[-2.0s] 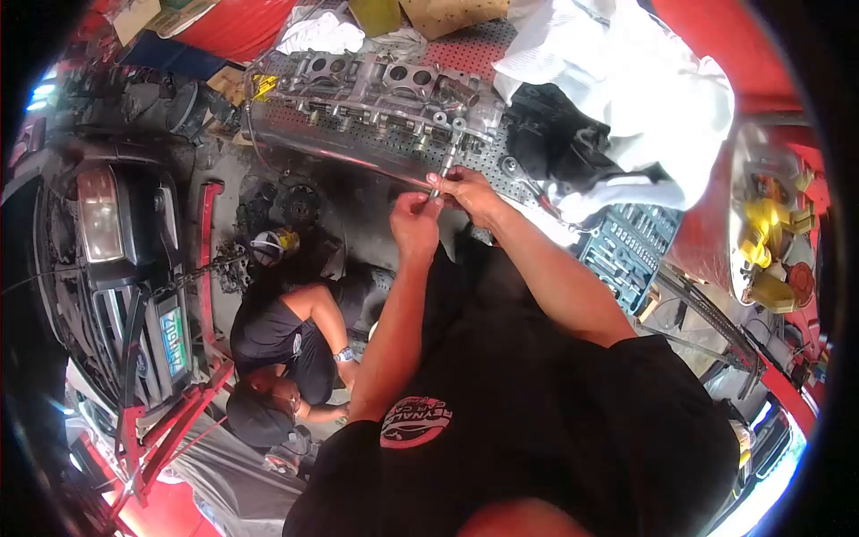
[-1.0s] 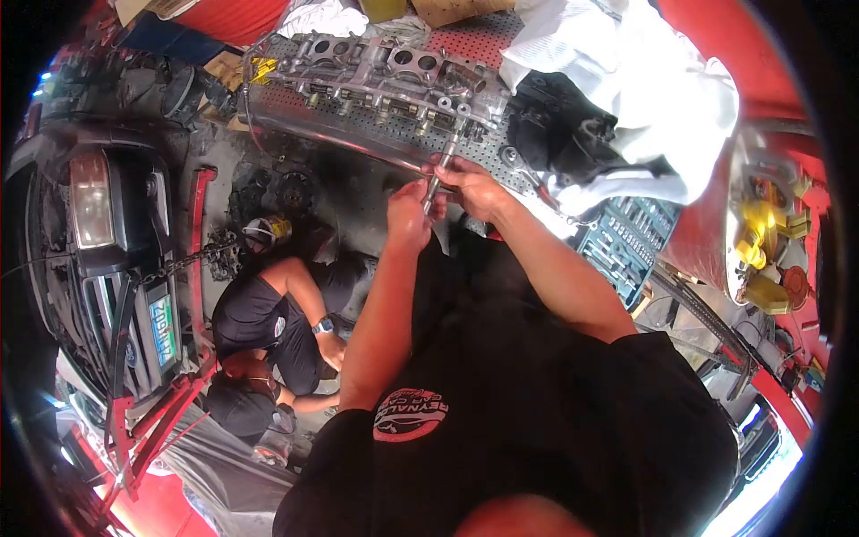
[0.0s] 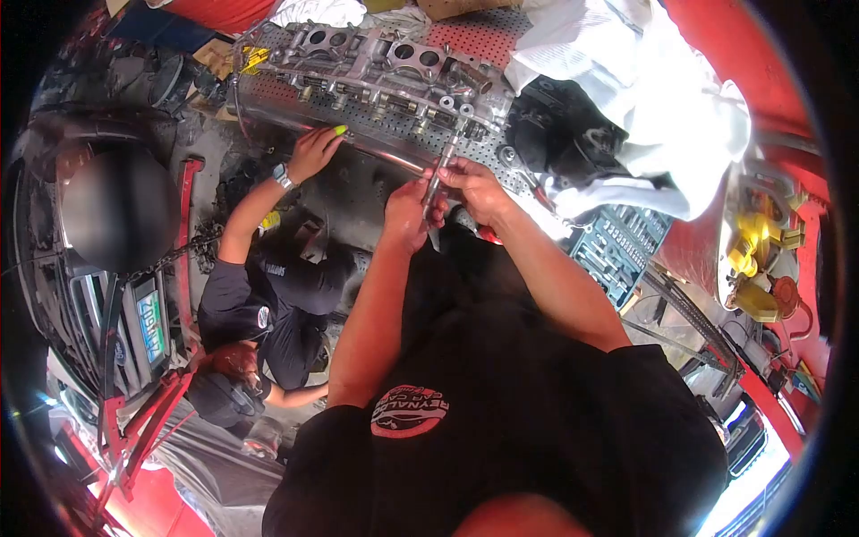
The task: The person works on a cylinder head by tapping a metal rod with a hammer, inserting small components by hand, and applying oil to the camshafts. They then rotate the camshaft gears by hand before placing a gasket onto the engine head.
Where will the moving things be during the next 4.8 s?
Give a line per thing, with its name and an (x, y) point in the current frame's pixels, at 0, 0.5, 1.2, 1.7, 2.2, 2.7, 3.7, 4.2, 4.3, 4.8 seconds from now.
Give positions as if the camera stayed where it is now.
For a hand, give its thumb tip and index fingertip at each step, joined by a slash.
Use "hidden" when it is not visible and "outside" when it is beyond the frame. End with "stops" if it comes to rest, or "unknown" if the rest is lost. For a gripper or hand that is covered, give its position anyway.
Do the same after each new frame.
metal rod tool: (436, 181) (435, 174) (449, 167) (442, 168) (443, 169) (439, 171) (443, 170) (438, 177) stops
left hand: (427, 178)/(434, 188) (433, 192)/(439, 195) (449, 185)/(451, 185) (437, 174)/(448, 187) (437, 169)/(447, 183) (442, 183)/(441, 190) (439, 178)/(440, 190) (430, 178)/(426, 182) stops
right hand: (439, 166)/(434, 169) (456, 136)/(452, 132) (460, 142)/(451, 130) (452, 146)/(444, 143) (440, 167)/(434, 167) (439, 163)/(441, 162) (440, 163)/(441, 157) (434, 158)/(439, 159) stops

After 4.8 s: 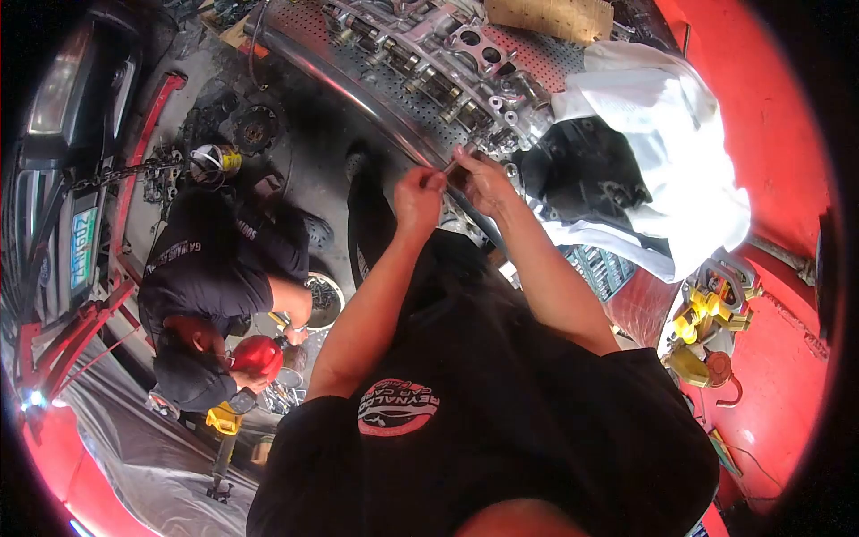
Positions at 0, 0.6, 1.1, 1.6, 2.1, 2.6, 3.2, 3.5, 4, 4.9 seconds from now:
left hand: (445, 170)/(437, 170) (432, 175)/(442, 181) (450, 177)/(447, 176) (449, 171)/(446, 172) (451, 161)/(450, 168) (445, 170)/(443, 173) (438, 167)/(433, 172) (433, 160)/(426, 162) (444, 174)/(440, 179) (436, 184)/(437, 192)
right hand: (456, 149)/(452, 151) (485, 143)/(479, 145) (478, 134)/(472, 143) (474, 141)/(474, 145) (454, 154)/(450, 158) (462, 158)/(455, 157) (462, 149)/(456, 152) (461, 153)/(460, 157) (454, 148)/(454, 152) (473, 132)/(468, 141)

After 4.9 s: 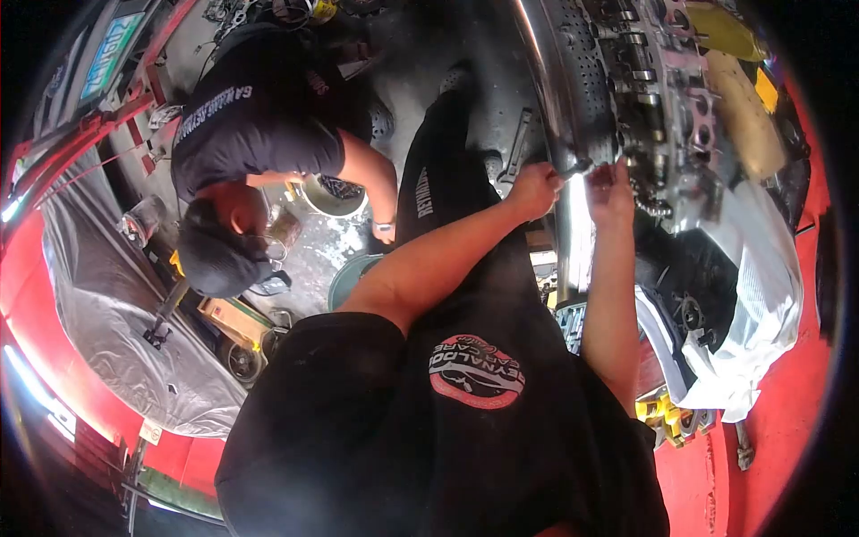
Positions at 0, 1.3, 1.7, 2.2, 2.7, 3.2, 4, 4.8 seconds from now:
left hand: (561, 180)/(556, 186) (576, 164)/(573, 163) (576, 172)/(565, 164) (580, 171)/(570, 176) (579, 172)/(569, 176) (578, 172)/(571, 172) (578, 179)/(571, 177) (553, 186)/(550, 178)
right hand: (622, 159)/(611, 161) (595, 171)/(591, 160) (590, 163)/(584, 162) (597, 168)/(586, 165) (596, 166)/(590, 160) (597, 165)/(592, 163) (616, 169)/(613, 164) (610, 160)/(604, 160)

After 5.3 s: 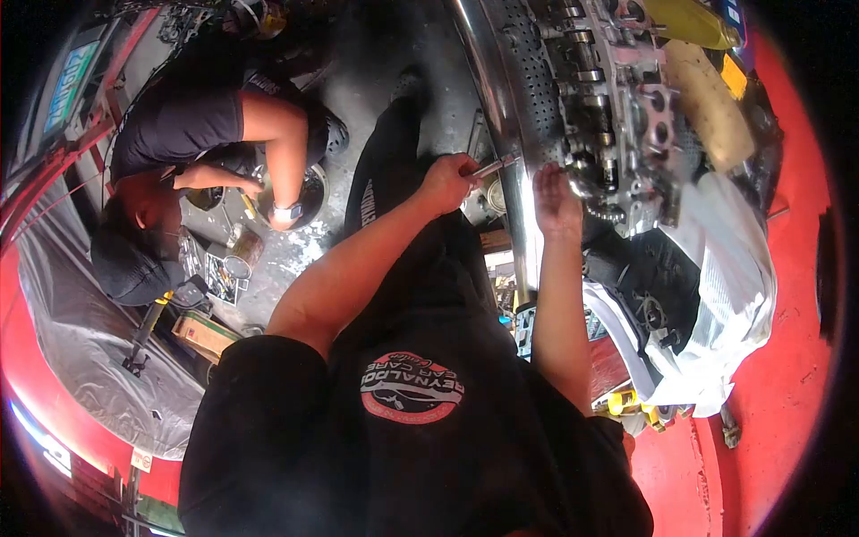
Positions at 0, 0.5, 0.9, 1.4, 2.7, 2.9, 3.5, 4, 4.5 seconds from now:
metal rod tool: (491, 168) (513, 173) (566, 178) (569, 173) (564, 168) stops
left hand: (479, 182)/(475, 177) (516, 194)/(512, 180) (571, 198)/(561, 169) (573, 186)/(565, 165) (570, 183)/(556, 169) (575, 182)/(557, 172) (573, 182)/(554, 178) (572, 180)/(557, 178) (572, 181)/(562, 174)
right hand: (566, 171)/(558, 166) (565, 170)/(565, 168) (569, 182)/(558, 170) (569, 178)/(555, 164) (561, 176)/(555, 165) (558, 178)/(553, 166) (565, 178)/(549, 167) (568, 189)/(557, 178) (598, 226)/(597, 206)

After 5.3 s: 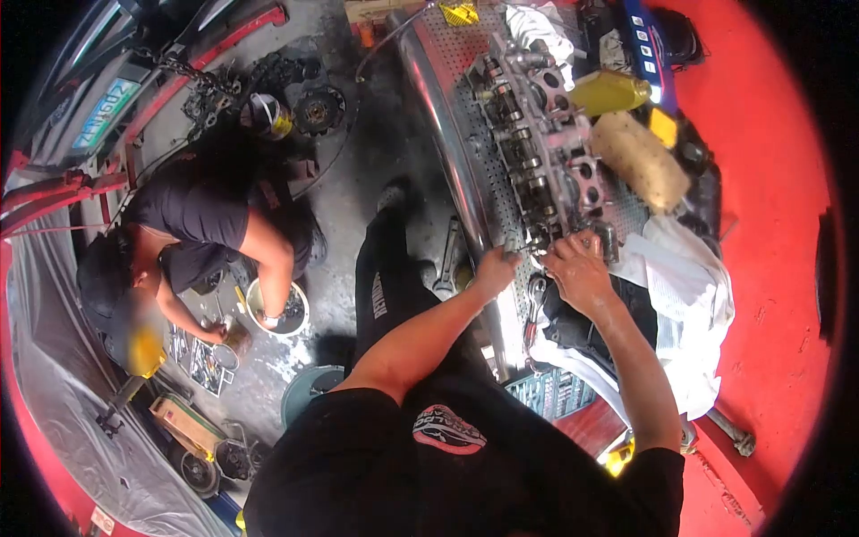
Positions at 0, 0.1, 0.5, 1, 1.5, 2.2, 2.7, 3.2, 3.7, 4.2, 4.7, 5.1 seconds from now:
metal rod tool: (518, 252) (484, 240) (443, 68) (476, 149) (506, 243) (540, 260) hidden hidden hidden hidden (535, 253) (529, 246)
left hand: (523, 256)/(517, 262) (489, 246)/(486, 246) (440, 82)/(433, 74) (427, 55)/(428, 42) (509, 250)/(513, 240) (538, 246)/(537, 255) (542, 242)/(540, 246) (543, 246)/(546, 251) (543, 240)/(543, 246) (542, 259)/(544, 256) (539, 258)/(535, 251) (536, 257)/(529, 247)

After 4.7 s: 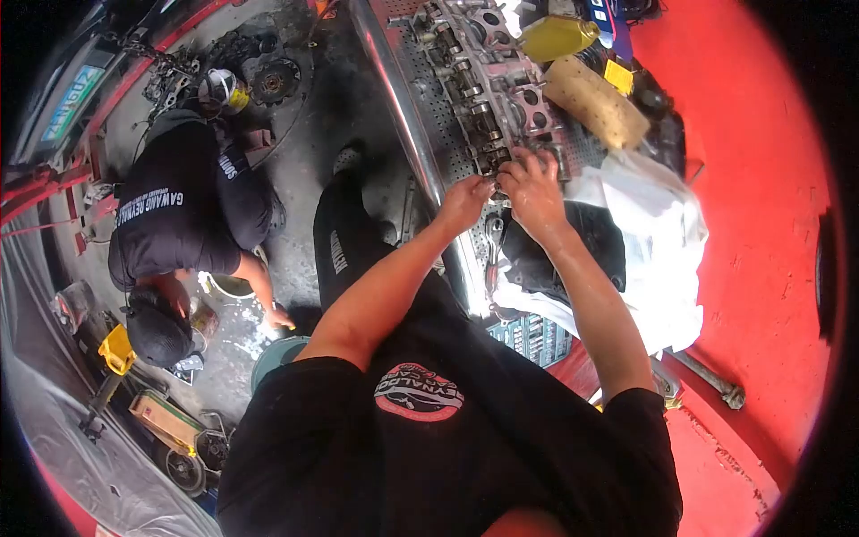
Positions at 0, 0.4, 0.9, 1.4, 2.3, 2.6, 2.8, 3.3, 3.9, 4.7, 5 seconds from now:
metal rod tool: (486, 184) (480, 181) (474, 186) (485, 193) (483, 194) (470, 180) (449, 167) outside outside hidden hidden
left hand: (490, 188)/(486, 182) (489, 191)/(480, 181) (480, 188)/(475, 175) (480, 183)/(477, 188) (472, 177)/(474, 177) (460, 185)/(458, 168) (444, 184)/(447, 153) outside outside (511, 205)/(507, 201) (456, 215)/(447, 214)
right hand: (512, 189)/(505, 180) (513, 188)/(504, 177) (510, 186)/(508, 178) (508, 186)/(507, 178) (505, 187)/(503, 176) (502, 181)/(500, 167) (489, 164)/(488, 148) (519, 163)/(537, 149) (517, 208)/(505, 227) (525, 128)/(544, 123) (526, 127)/(543, 121)

